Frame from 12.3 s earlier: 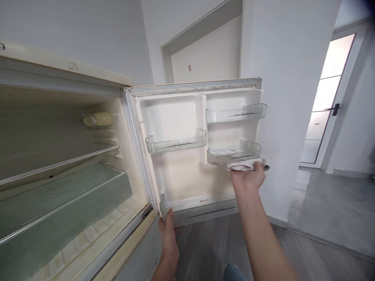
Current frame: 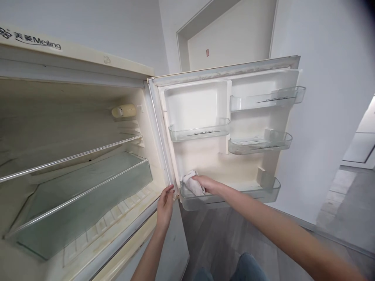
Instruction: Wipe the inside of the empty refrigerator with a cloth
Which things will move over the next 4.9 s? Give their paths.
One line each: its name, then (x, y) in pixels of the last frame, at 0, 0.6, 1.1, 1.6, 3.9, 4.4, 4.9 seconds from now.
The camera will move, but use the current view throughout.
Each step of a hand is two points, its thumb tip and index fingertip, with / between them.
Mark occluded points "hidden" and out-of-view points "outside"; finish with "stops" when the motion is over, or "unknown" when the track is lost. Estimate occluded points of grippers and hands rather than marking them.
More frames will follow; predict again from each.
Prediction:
white cloth: (192, 183) (188, 186) (199, 189) (235, 186) hidden (298, 209) (228, 205)
left hand: (172, 190)/(173, 187) (180, 194)/(178, 190) (180, 194)/(178, 190) (177, 191)/(177, 189) (180, 187)/(177, 188) (181, 184)/(178, 193) (181, 184)/(179, 192)
right hand: (191, 178)/(188, 182) (187, 193)/(182, 193) (209, 194)/(202, 196) (249, 189)/(247, 192) unknown

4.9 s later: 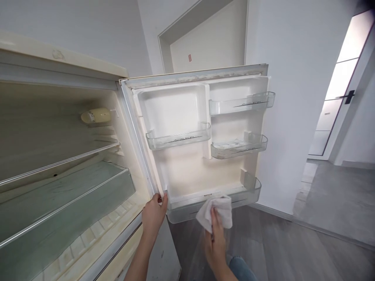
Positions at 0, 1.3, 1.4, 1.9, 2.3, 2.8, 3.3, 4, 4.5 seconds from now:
white cloth: (214, 212) (185, 220) (180, 223) (231, 210) (259, 197) (227, 206) (195, 218) (164, 234) (152, 94)
left hand: (166, 195)/(164, 203) (167, 201)/(176, 203) (167, 201)/(178, 204) (167, 201)/(169, 203) (167, 200)/(168, 202) (168, 199)/(169, 200) (169, 200)/(171, 199) unknown
right hand: (206, 230)/(208, 211) (185, 238)/(172, 220) (182, 243)/(166, 224) (229, 224)/(223, 206) (262, 193)/(258, 189) (230, 201)/(226, 195) (202, 208)/(196, 205) (175, 224)/(167, 227) (137, 119)/(130, 92)

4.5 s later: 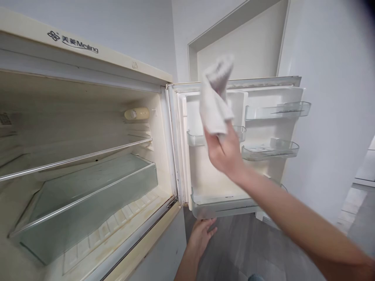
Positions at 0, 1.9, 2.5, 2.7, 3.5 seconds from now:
white cloth: (216, 95) (178, 205) outside outside (298, 149)
refrigerator door with clear shelves: (234, 145) (226, 144) (218, 148) stops
left hand: (209, 219)/(208, 214) (226, 227)/(216, 213) (216, 206)/(214, 207) (213, 203)/(211, 204) (204, 199)/(198, 200)
right hand: (201, 115)/(192, 93) (187, 201)/(189, 208) outside outside (296, 143)/(291, 142)

